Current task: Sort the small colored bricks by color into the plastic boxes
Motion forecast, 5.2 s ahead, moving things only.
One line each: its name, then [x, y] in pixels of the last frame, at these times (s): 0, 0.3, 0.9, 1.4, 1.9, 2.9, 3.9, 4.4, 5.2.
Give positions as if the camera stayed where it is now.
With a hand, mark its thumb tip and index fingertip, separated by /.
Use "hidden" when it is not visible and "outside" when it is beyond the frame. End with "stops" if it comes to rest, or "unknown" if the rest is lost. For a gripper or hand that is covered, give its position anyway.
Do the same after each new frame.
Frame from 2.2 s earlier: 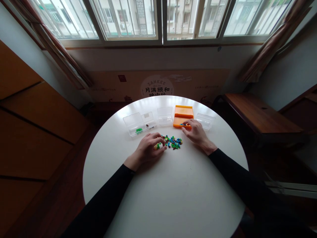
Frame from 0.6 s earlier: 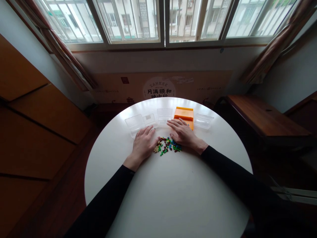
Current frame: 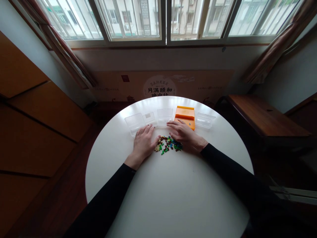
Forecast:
small white brick: hidden hidden hidden hidden hidden hidden [175, 144] [183, 136] [203, 125]
left hand: [159, 136]/[157, 127] [159, 136]/[157, 127] [160, 137]/[158, 131] [161, 138]/[159, 132] [163, 148]/[162, 146] [160, 150]/[160, 149] [175, 145]/[171, 144] [172, 145]/[169, 144] [158, 147]/[160, 145]
right hand: [171, 134]/[165, 127] [172, 133]/[166, 126] [198, 128]/[197, 124] [194, 131]/[197, 129] [185, 141]/[183, 140] [180, 149]/[176, 148] [177, 149]/[175, 145] [184, 137]/[184, 137] [203, 125]/[203, 125]

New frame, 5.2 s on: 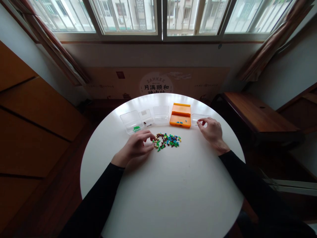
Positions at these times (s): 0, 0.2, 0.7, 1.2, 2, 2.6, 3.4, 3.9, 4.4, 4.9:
small cream brick: hidden hidden hidden hidden hidden hidden [167, 139] [169, 139] [160, 118] hidden
left hand: [153, 144]/[155, 142] [154, 145]/[156, 143] [157, 146]/[157, 145] [158, 146]/[158, 145] [159, 145]/[157, 144] [155, 143]/[155, 140] [166, 140]/[165, 140] [169, 140]/[169, 142] [159, 117]/[159, 119] [165, 138]/[165, 139]
right hand: [198, 121]/[198, 122] [189, 128]/[187, 128] [181, 140]/[179, 141] [181, 138]/[181, 140] [179, 138]/[179, 140] [179, 139]/[178, 140] [174, 139]/[174, 139] [171, 142]/[173, 140] [179, 136]/[177, 135] [182, 138]/[181, 137]

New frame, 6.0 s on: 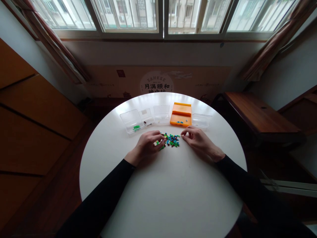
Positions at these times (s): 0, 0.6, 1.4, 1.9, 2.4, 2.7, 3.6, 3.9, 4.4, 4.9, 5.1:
small pale yellow brick: hidden [168, 138] [163, 123] [160, 117] [160, 121] stops
left hand: [165, 141]/[165, 142] [169, 141]/[167, 138] [162, 123]/[162, 125] [159, 116]/[159, 118] [162, 134]/[163, 134] [163, 139]/[164, 140] [162, 142]/[164, 141] [164, 148]/[164, 144] stops
right hand: [183, 136]/[181, 137] [176, 136]/[176, 138] [174, 137]/[175, 140] [175, 138]/[176, 142] [173, 139]/[173, 138] [169, 142]/[168, 139] [176, 141]/[173, 140] [174, 144]/[173, 142] [177, 142]/[174, 139] stops

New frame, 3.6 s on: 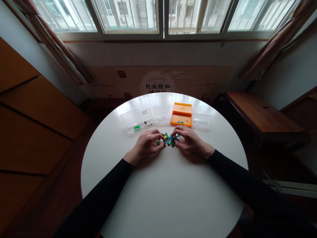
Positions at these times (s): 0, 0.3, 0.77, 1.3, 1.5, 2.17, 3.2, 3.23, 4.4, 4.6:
small blue brick: hidden hidden hidden hidden hidden [173, 138] [187, 118] stops
right hand: [176, 141]/[173, 140] [174, 144]/[173, 142] [177, 142]/[174, 139] [175, 140]/[174, 140] [176, 141]/[174, 140] [173, 140]/[174, 141] [188, 118]/[187, 119] [188, 118]/[187, 119] [176, 140]/[175, 141] [176, 137]/[176, 138]

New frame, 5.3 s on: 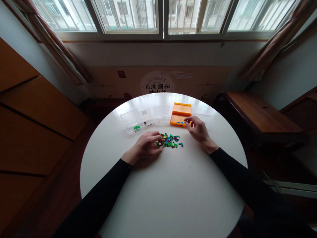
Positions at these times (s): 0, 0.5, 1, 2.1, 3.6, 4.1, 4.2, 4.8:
small blue brick: hidden hidden [170, 137] [184, 120] hidden hidden hidden hidden
small blue brick: hidden hidden hidden hidden [169, 137] [167, 139] [168, 139] [179, 124]
left hand: [161, 146]/[162, 146] [162, 146]/[162, 145] [162, 146]/[162, 145] [162, 146]/[163, 145] [165, 144]/[166, 145] [167, 140]/[165, 141] [168, 141]/[166, 141] [163, 137]/[164, 138]
right hand: [185, 122]/[184, 122] [175, 139]/[173, 139] [173, 140]/[171, 140] [185, 121]/[184, 122] [171, 139]/[169, 138] [168, 143]/[167, 141] [168, 143]/[167, 141] [179, 124]/[179, 125]

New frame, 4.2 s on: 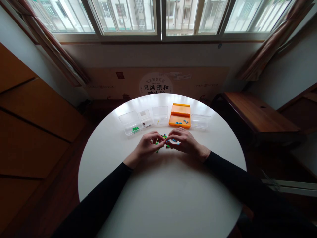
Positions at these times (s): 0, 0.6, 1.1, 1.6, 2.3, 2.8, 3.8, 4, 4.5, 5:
small blue brick: [166, 141] [177, 125] [176, 124] [176, 122] [176, 122] [176, 122] hidden hidden hidden hidden
small blue brick: hidden hidden hidden hidden [164, 138] [164, 138] [173, 126] hidden hidden hidden
left hand: [167, 142]/[164, 143] [161, 138]/[162, 140] [161, 139]/[162, 139] [162, 139]/[163, 140] [164, 141]/[164, 141] [163, 140]/[163, 140] [160, 139]/[161, 139] [160, 139]/[161, 139] [160, 140]/[161, 140] [163, 140]/[162, 139]
right hand: [166, 144]/[165, 142] [177, 125]/[178, 126] [178, 127]/[177, 127] [168, 138]/[167, 138] [166, 140]/[166, 139] [166, 139]/[166, 139] [174, 128]/[173, 129] [170, 137]/[168, 136] [167, 140]/[165, 141] [166, 139]/[165, 139]

